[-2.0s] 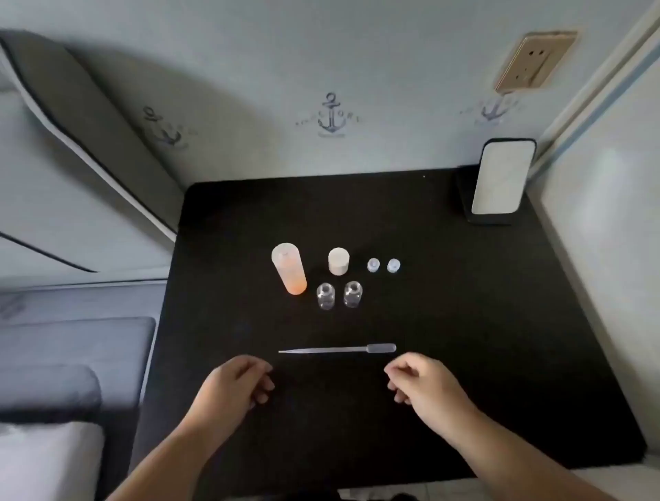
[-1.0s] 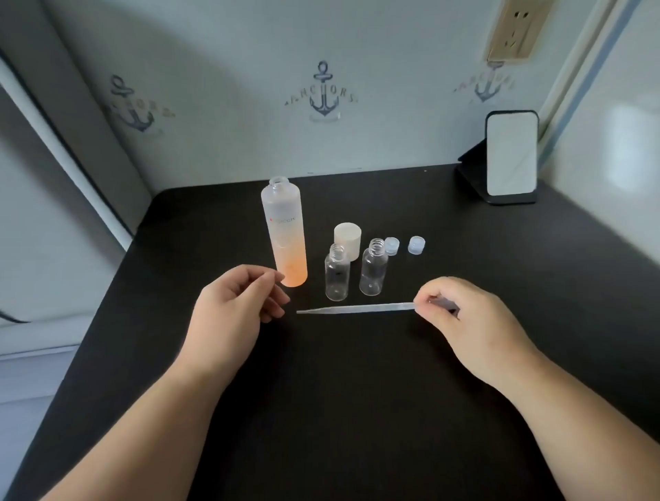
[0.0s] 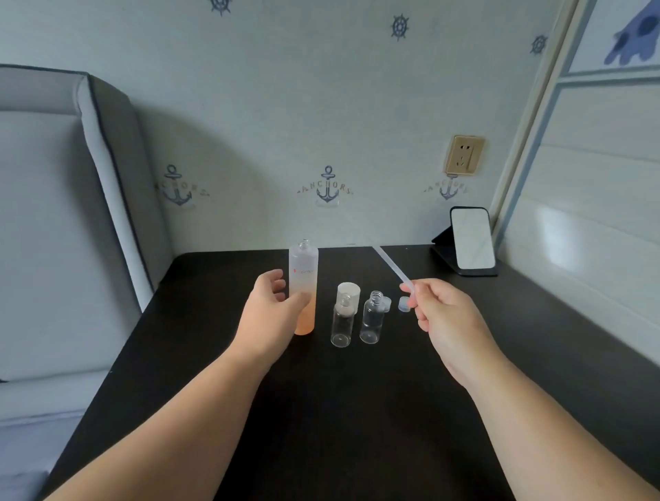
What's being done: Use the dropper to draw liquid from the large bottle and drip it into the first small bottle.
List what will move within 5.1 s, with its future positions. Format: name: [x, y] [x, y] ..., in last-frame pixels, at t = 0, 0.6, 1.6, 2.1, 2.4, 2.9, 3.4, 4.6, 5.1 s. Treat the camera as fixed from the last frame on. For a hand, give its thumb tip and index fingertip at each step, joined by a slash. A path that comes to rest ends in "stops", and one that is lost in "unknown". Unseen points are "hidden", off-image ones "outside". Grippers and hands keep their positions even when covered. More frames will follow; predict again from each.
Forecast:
clear plastic dropper: [388, 260] [396, 251] [413, 268] [409, 257] [394, 242] [357, 243] [363, 245] [414, 274] [421, 280]
left hand: [305, 292]/[280, 268] [313, 293]/[298, 276] [315, 301]/[305, 275] [311, 301]/[301, 272] [311, 301]/[303, 275] [310, 301]/[304, 277] [313, 303]/[306, 276] [315, 292]/[288, 269] [355, 316]/[331, 286]
right hand: [419, 283]/[400, 288] [425, 282]/[419, 277] [458, 271]/[449, 272] [457, 249]/[450, 256] [440, 223]/[440, 236] [381, 217]/[390, 233] [389, 219]/[387, 229] [462, 261]/[451, 265] [463, 264]/[451, 267]

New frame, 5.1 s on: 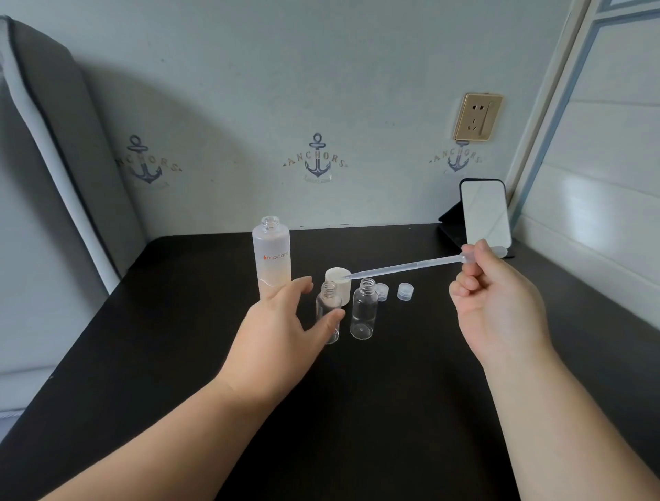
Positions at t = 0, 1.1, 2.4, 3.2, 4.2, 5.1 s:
clear plastic dropper: [421, 264] [415, 280] [426, 272] [412, 264] [419, 245] [433, 249]
large frosted orange bottle: [273, 271] [273, 271] [273, 271] [273, 271] [295, 279] [303, 282]
small clear bottle: [328, 313] [330, 337] [331, 344] stops
left hand: [338, 309]/[312, 272] [336, 355]/[334, 333] [339, 360]/[332, 339] [272, 290]/[236, 251] [308, 304]/[300, 273] [300, 312]/[297, 273]
right hand: [473, 243]/[458, 248] [469, 241]/[457, 252] [489, 235]/[473, 245] [473, 261]/[461, 256] [494, 252]/[482, 249] [496, 243]/[502, 243]

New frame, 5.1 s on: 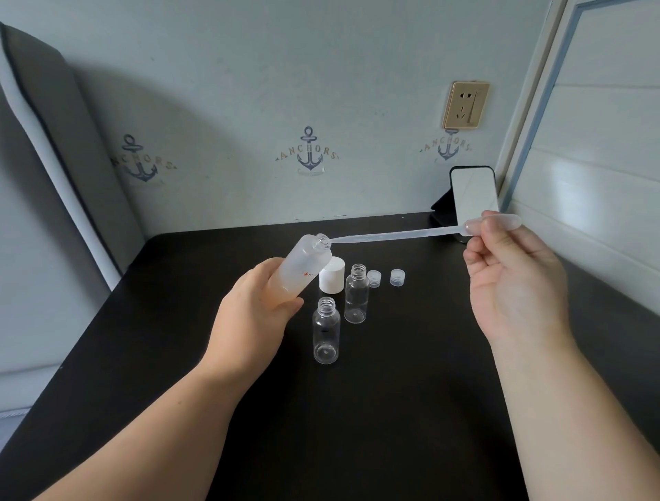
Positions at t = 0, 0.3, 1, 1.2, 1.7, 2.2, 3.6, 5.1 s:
clear plastic dropper: [419, 233] [405, 232] [371, 243] [366, 244] [369, 244] [407, 231] [412, 265] [412, 274]
large frosted orange bottle: [297, 271] [302, 274] [305, 278] [306, 277] [306, 279] [297, 272] [283, 275] [283, 275]
left hand: [295, 299]/[291, 261] [295, 302]/[294, 267] [297, 304]/[295, 265] [297, 305]/[295, 266] [297, 305]/[294, 265] [292, 299]/[287, 263] [257, 289]/[261, 278] [346, 345]/[340, 319]
right hand: [478, 225]/[482, 224] [461, 217]/[460, 216] [419, 221]/[416, 222] [412, 224]/[407, 224] [420, 223]/[410, 223] [475, 217]/[468, 217] [468, 237]/[463, 235] [464, 238]/[461, 232]

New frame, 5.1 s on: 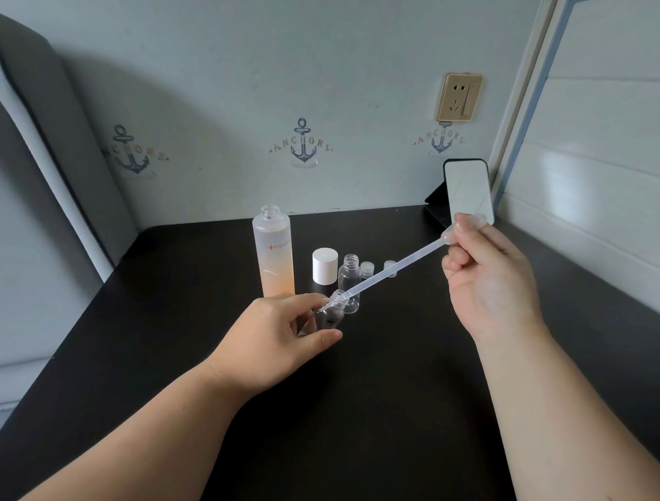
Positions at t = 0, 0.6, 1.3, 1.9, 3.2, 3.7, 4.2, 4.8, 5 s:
clear plastic dropper: [403, 263] [396, 264] [407, 251] [396, 247] [408, 226] [404, 236] [387, 244] [360, 257] [358, 257]
large frosted orange bottle: [275, 263] [275, 263] [275, 263] [275, 263] [287, 261] [292, 268] [301, 274] [308, 277] [307, 277]
left hand: [337, 332]/[332, 308] [339, 330]/[332, 308] [341, 340]/[323, 321] [279, 270]/[249, 241] [289, 285]/[281, 252] [289, 293]/[288, 258] [294, 296]/[291, 257] stops
right hand: [454, 227]/[451, 222] [447, 228]/[445, 224] [468, 227]/[455, 223] [455, 233]/[444, 229] [473, 221]/[468, 217] [466, 224]/[466, 220] [445, 230]/[447, 228] [414, 242]/[411, 240] [413, 243]/[407, 239]

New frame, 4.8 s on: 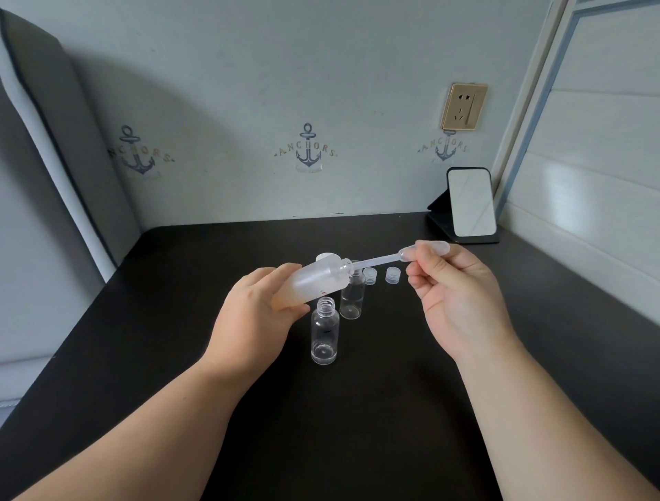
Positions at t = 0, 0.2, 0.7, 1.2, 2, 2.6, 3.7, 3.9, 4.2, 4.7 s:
clear plastic dropper: [365, 263] [363, 264] [378, 254] [409, 237] [406, 266] [412, 266] stops
large frosted orange bottle: [311, 282] [311, 283] [306, 280] [287, 268] [270, 267] stops
small clear bottle: [325, 332] [325, 332] [325, 332] [325, 332] [325, 332] [325, 332] [316, 319] stops
left hand: [301, 304]/[300, 264] [300, 304]/[299, 265] [297, 302]/[295, 264] [288, 289]/[283, 260] [293, 280]/[266, 256] [327, 321]/[320, 308] [330, 339]/[318, 331] [329, 339]/[317, 331] [331, 340]/[317, 331] [332, 339]/[327, 328]
right hand: [420, 251]/[416, 249] [418, 251]/[412, 247] [440, 242]/[430, 235] [476, 234]/[465, 233] [465, 238]/[460, 238] [466, 238]/[461, 237] stops

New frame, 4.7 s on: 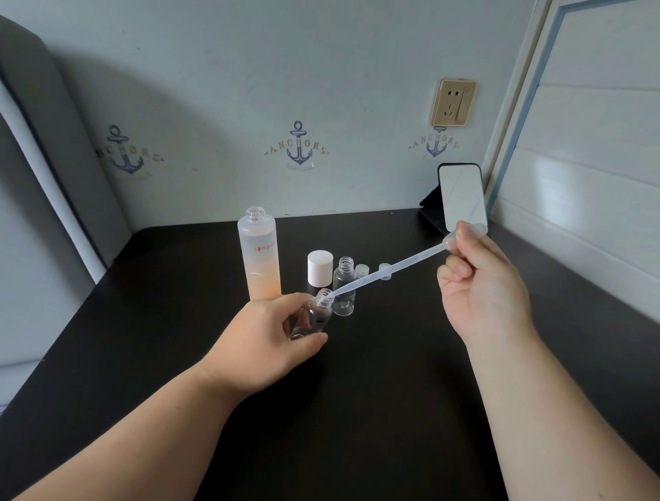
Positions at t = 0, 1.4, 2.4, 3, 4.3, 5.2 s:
clear plastic dropper: [402, 263] [402, 247] [406, 234] [381, 249] [403, 233] [403, 260]
large frosted orange bottle: [261, 265] [263, 265] [290, 269] [297, 277] [285, 266] [272, 269]
left hand: [324, 336]/[318, 325] [279, 275]/[259, 258] [288, 293]/[286, 263] [289, 299]/[281, 259] [281, 288]/[272, 256] [294, 280]/[262, 255]
right hand: [452, 232]/[452, 228] [456, 233]/[447, 227] [465, 228]/[467, 222] [437, 238]/[441, 233] [464, 230]/[460, 229] [460, 234]/[457, 233]

